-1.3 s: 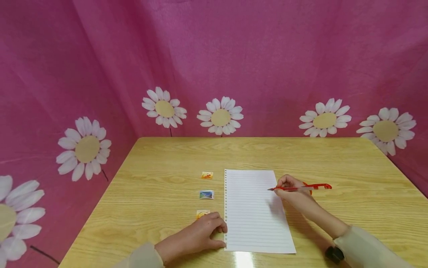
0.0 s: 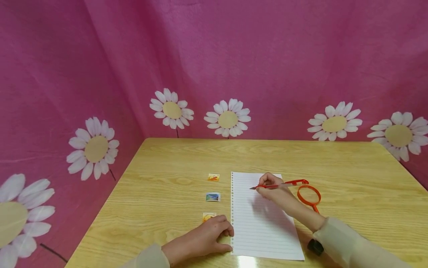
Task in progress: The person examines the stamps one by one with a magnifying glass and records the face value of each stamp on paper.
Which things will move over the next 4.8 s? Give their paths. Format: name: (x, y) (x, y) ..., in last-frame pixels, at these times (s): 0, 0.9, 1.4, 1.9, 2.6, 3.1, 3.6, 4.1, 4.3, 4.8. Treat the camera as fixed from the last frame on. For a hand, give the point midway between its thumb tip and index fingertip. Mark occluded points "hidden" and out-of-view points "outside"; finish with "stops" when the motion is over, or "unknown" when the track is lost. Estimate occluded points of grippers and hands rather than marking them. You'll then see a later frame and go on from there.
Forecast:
red pen: (280, 185) (266, 184) (264, 186) (263, 187) (264, 187) (263, 187) (263, 187) (263, 186) stops
right hand: (259, 186) (251, 188) (249, 192) (248, 192) (248, 192) (248, 194) (248, 195) (249, 194) (249, 195) (251, 192)

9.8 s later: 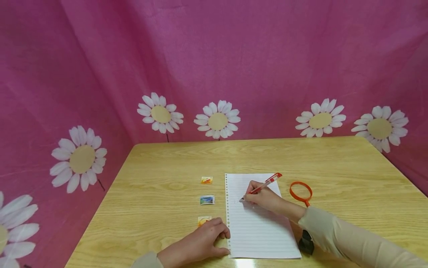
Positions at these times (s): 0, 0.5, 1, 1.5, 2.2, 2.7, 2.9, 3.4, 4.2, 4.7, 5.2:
red pen: (261, 187) (265, 186) (273, 189) (289, 190) (315, 189) (335, 190) (341, 190) (356, 190) (359, 189) (354, 199) (343, 199)
right hand: (247, 194) (248, 193) (255, 194) (267, 193) (288, 189) (305, 187) (311, 186) (323, 186) (325, 181) (334, 179) (335, 177)

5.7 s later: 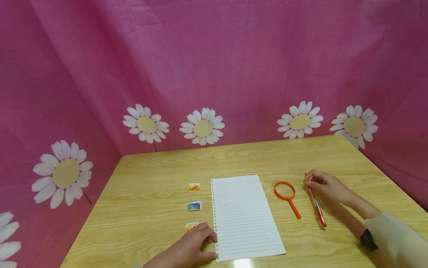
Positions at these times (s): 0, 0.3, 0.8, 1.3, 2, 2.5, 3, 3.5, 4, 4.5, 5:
left hand: (220, 244) (220, 244) (220, 245) (217, 235) (195, 208) (192, 203) stops
right hand: (304, 180) (301, 182) (297, 185) (298, 184) (293, 194) (290, 205) (292, 206) (293, 204) (296, 198) (295, 196) (292, 196)

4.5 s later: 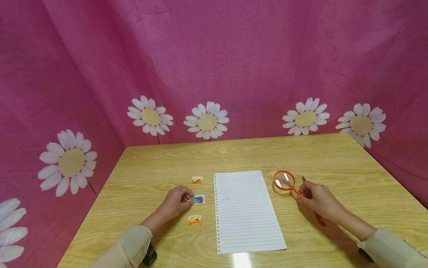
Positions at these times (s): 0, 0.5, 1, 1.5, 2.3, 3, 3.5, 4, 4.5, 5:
orange-red magnifying glass: (290, 187) (288, 188) (282, 187) (273, 189) (260, 191) (253, 192) (246, 192) (239, 194) (232, 195) (222, 197)
right hand: (298, 194) (295, 194) (291, 192) (282, 193) (270, 192) (263, 193) (257, 193) (250, 194) (244, 195) (235, 196)

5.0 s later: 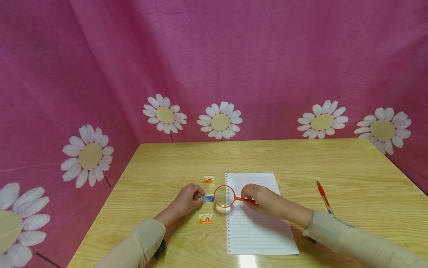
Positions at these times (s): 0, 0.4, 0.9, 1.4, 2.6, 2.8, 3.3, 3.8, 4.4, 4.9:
orange-red magnifying glass: (233, 198) (228, 199) (227, 199) (226, 199) (230, 199) (230, 199) (232, 199) (236, 199) (242, 198) (248, 197)
right hand: (246, 198) (242, 198) (240, 198) (240, 198) (244, 199) (244, 199) (245, 199) (249, 199) (255, 199) (260, 198)

